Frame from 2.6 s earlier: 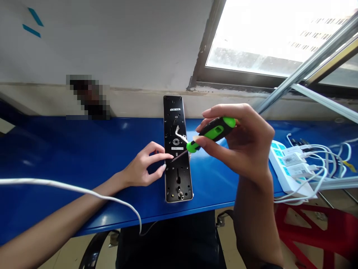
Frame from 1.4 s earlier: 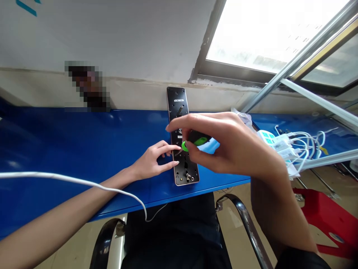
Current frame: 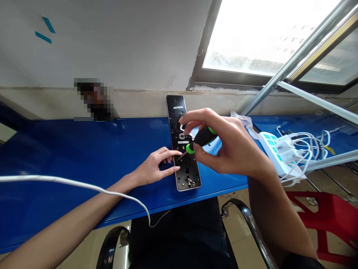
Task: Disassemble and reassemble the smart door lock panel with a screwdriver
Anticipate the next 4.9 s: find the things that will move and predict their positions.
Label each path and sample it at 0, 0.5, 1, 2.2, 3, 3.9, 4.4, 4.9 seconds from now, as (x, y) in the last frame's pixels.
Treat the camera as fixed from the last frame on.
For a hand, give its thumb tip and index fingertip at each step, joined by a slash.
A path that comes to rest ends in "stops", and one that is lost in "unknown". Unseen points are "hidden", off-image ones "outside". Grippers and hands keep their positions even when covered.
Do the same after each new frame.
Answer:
green and black screwdriver: (199, 142) (199, 142) (196, 141) (195, 139) (196, 139) (197, 139) (198, 138) (214, 129)
left hand: (177, 169)/(181, 154) (178, 169)/(181, 154) (177, 169)/(181, 155) (177, 168)/(181, 156) (177, 168)/(181, 156) (177, 167)/(180, 157) (177, 163)/(178, 159) (176, 159)/(179, 156)
right hand: (199, 145)/(181, 122) (197, 145)/(181, 122) (194, 146)/(178, 129) (194, 143)/(178, 125) (191, 144)/(180, 128) (195, 141)/(181, 127) (199, 141)/(185, 124) (212, 135)/(207, 114)

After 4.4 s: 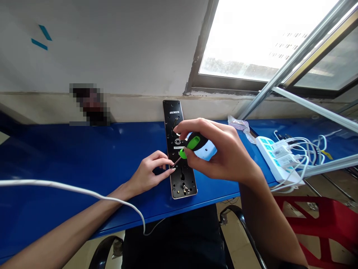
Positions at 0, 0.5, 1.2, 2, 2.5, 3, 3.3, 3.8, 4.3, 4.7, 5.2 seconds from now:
green and black screwdriver: (190, 146) (207, 138) (239, 124) (239, 128) (241, 129) (240, 131) (241, 132) (242, 132) (240, 139) (217, 165) (202, 184)
small black screw: (172, 167) (174, 162) (215, 145) (209, 148) (207, 149) (207, 150) (208, 150) (209, 149) (209, 149) hidden hidden
left hand: (172, 170)/(173, 166) (171, 165)/(174, 163) (201, 144)/(202, 149) (204, 145)/(206, 149) (203, 148)/(207, 150) (207, 149)/(209, 147) (207, 152)/(210, 148) (206, 150)/(209, 148) (207, 149)/(209, 151) (171, 178)/(186, 177) (172, 195)/(180, 189)
right hand: (192, 150)/(176, 133) (205, 143)/(199, 123) (236, 127)/(234, 110) (237, 129)/(233, 117) (240, 130)/(236, 118) (239, 132)/(235, 120) (241, 132)/(237, 120) (241, 133)/(237, 121) (235, 141)/(235, 125) (211, 168)/(209, 150) (195, 184)/(196, 171)

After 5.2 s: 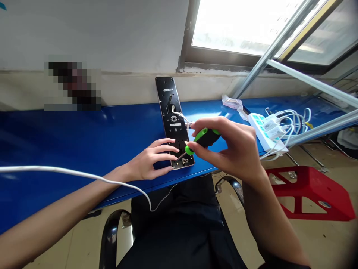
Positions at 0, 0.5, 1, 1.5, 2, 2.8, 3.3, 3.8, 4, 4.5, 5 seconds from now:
green and black screwdriver: (198, 143) (194, 144) (188, 151) (193, 151) (194, 148) (195, 144) stops
right hand: (192, 145)/(192, 131) (187, 142)/(195, 137) (175, 152)/(176, 150) (179, 151)/(175, 147) (184, 149)/(179, 144) (188, 149)/(175, 129) (185, 148)/(177, 131) (184, 148)/(180, 138) (191, 146)/(176, 132) (194, 147)/(175, 125) (184, 149)/(176, 131)

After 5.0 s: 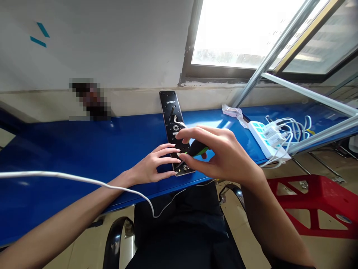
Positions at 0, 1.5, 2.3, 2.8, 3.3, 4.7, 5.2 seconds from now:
green and black screwdriver: (194, 152) (193, 149) (192, 149) (192, 148) (192, 150) (205, 145) (208, 145)
left hand: (174, 173)/(180, 163) (174, 173)/(181, 164) (174, 173)/(181, 163) (174, 173)/(180, 163) (174, 172)/(180, 163) (177, 168)/(179, 169) (176, 164)/(177, 164)
right hand: (185, 156)/(177, 140) (192, 154)/(175, 137) (191, 155)/(174, 132) (185, 154)/(176, 136) (189, 153)/(176, 134) (205, 151)/(193, 132) (208, 150)/(200, 129)

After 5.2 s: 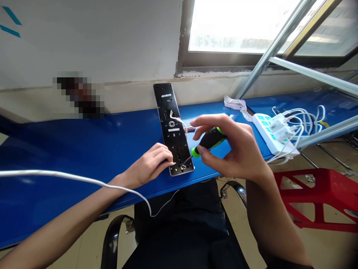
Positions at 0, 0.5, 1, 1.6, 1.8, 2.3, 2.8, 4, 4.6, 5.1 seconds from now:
green and black screwdriver: (204, 145) (228, 117) (236, 110) (235, 111) (236, 111) (234, 123) (222, 145) (221, 154) (220, 150) (217, 148)
small black screw: (174, 163) (200, 139) (203, 130) stops
left hand: (172, 164)/(172, 164) (201, 139)/(196, 141) (197, 127)/(201, 131) (201, 128)/(203, 130) (200, 126)/(204, 129) (188, 138)/(196, 138) (180, 170)/(197, 162) (190, 171)/(196, 161) stops
right hand: (204, 150)/(193, 127) (226, 121)/(222, 101) (232, 113)/(232, 99) (233, 114)/(231, 100) (233, 114)/(231, 99) (228, 127)/(229, 105) (217, 146)/(210, 130) (210, 155)/(202, 145) (216, 154)/(201, 130) (208, 155)/(200, 138)

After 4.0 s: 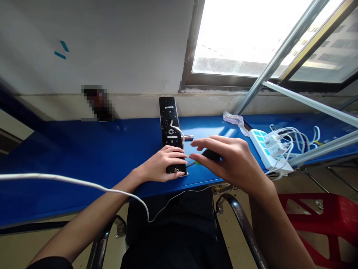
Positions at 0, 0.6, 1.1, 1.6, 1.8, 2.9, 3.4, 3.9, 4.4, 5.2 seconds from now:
green and black screwdriver: (205, 157) (204, 153) (203, 151) (204, 152) (204, 154) (214, 147) (221, 120) (228, 119) (229, 121) (194, 125)
small black screw: hidden hidden hidden hidden hidden (188, 163) (193, 145) (200, 138) (201, 139) hidden
left hand: (183, 174)/(189, 165) (181, 173)/(189, 164) (182, 172)/(189, 164) (180, 165)/(188, 164) (180, 164)/(188, 164) (180, 159)/(188, 157) (193, 147)/(190, 150) (195, 135)/(198, 140) (197, 136)/(200, 140) (179, 128)/(178, 131)
right hand: (196, 157)/(190, 148) (201, 157)/(189, 136) (195, 157)/(189, 143) (201, 152)/(191, 140) (200, 157)/(191, 138) (211, 148)/(209, 131) (217, 123)/(220, 105) (225, 120)/(225, 107) (226, 122)/(227, 109) (194, 125)/(193, 122)

